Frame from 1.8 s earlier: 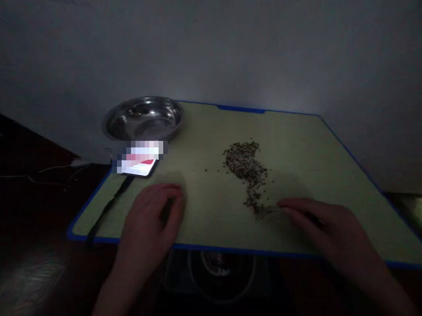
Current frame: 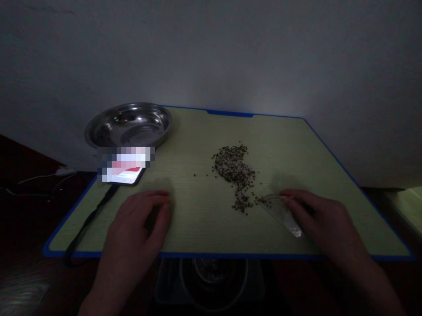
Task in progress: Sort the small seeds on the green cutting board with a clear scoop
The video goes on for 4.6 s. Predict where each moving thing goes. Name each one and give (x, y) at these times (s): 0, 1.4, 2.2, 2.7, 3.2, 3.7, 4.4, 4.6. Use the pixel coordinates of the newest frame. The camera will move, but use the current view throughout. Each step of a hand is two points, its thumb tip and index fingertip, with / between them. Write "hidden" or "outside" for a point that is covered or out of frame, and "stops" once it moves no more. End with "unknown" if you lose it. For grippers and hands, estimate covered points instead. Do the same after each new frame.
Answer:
clear plastic scoop: (281, 212) (274, 228) (253, 239) (234, 219) (246, 226) (258, 220) (247, 235) (244, 236)
right hand: (287, 197)/(277, 196) (282, 219)/(270, 217) (260, 228)/(247, 228) (239, 208)/(233, 210) (255, 216)/(244, 218) (262, 208)/(254, 208) (257, 225)/(245, 228) (252, 226)/(241, 227)

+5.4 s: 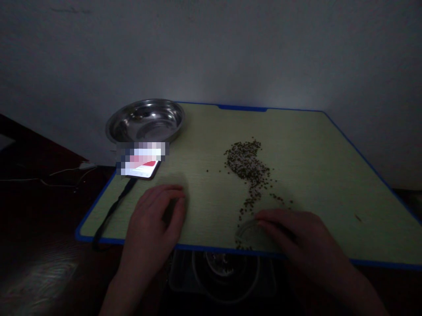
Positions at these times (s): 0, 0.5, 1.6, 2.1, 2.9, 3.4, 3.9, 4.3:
clear plastic scoop: (256, 232) (264, 230) (261, 221) (257, 218) (248, 209) (250, 216) (237, 222) (242, 233)
right hand: (265, 222)/(251, 222) (273, 219)/(262, 219) (271, 210)/(260, 208) (266, 207)/(255, 205) (255, 198)/(247, 198) (260, 205)/(249, 204) (242, 209)/(235, 212) (248, 221)/(238, 224)

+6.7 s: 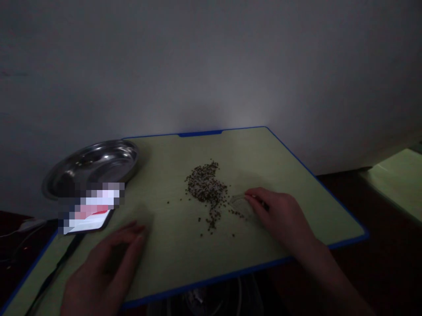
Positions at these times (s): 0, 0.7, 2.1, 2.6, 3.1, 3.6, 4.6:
clear plastic scoop: (244, 206) (243, 231) (223, 247) (233, 226) (235, 242) (209, 274) (207, 232)
left hand: (142, 242)/(137, 236) (152, 245)/(149, 249) (151, 245)/(154, 242) stops
right hand: (248, 198)/(244, 198) (250, 222)/(241, 222) (230, 234)/(222, 237) (237, 212)/(232, 212) (243, 227)/(236, 230) (218, 255)/(209, 263) (211, 220)/(209, 223)

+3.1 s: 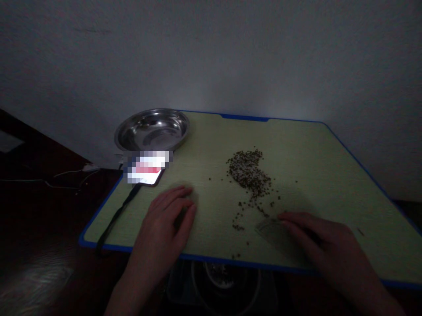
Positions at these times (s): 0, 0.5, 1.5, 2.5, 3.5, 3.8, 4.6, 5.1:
clear plastic scoop: (274, 233) (246, 252) (245, 214) (258, 214) (247, 215) (243, 205) (256, 233) (239, 207)
right hand: (288, 221)/(275, 221) (259, 239)/(245, 242) (253, 204)/(246, 206) (266, 207)/(257, 205) (252, 204)/(251, 210) (247, 195)/(248, 199) (263, 223)/(257, 231) (241, 194)/(242, 201)

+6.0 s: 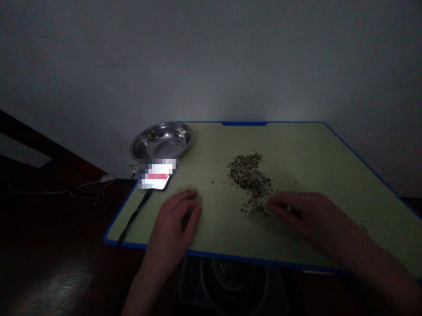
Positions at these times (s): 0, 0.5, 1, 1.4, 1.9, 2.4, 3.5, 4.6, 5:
clear plastic scoop: (269, 215) (312, 200) (305, 179) (295, 182) (308, 178) (312, 176) (285, 190) (288, 173) (285, 167)
left hand: (198, 209)/(200, 210) (198, 209)/(198, 208) (196, 207)/(195, 206) (200, 208)/(196, 189) (201, 216)/(199, 187) (197, 220)/(197, 191) (206, 212)/(199, 191) (150, 153)/(156, 152) (161, 179)/(162, 171)
right hand: (270, 206)/(266, 214) (311, 185)/(301, 188) (307, 170)/(298, 172) (295, 171)/(288, 173) (307, 167)/(301, 172) (319, 171)/(313, 177) (287, 177)/(287, 184) (288, 161)/(285, 169) (285, 155)/(285, 162)

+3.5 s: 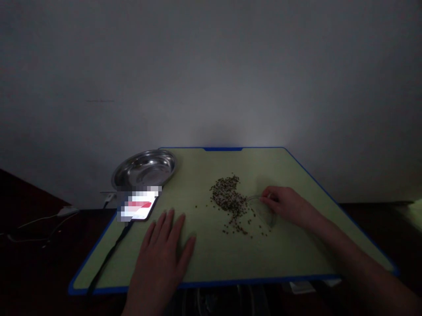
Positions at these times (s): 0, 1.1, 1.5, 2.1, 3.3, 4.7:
clear plastic scoop: (261, 209) (261, 194) (259, 188) (223, 176) (173, 214) (236, 216)
left hand: (192, 240)/(184, 218) (135, 184)/(141, 181) (146, 210)/(146, 201) (173, 236)/(175, 225) (157, 232)/(157, 217) (167, 233)/(165, 217)
right hand: (261, 197)/(262, 203) (259, 184)/(259, 190) (258, 178)/(259, 184) (220, 171)/(220, 168) (180, 210)/(175, 217) (245, 214)/(237, 220)

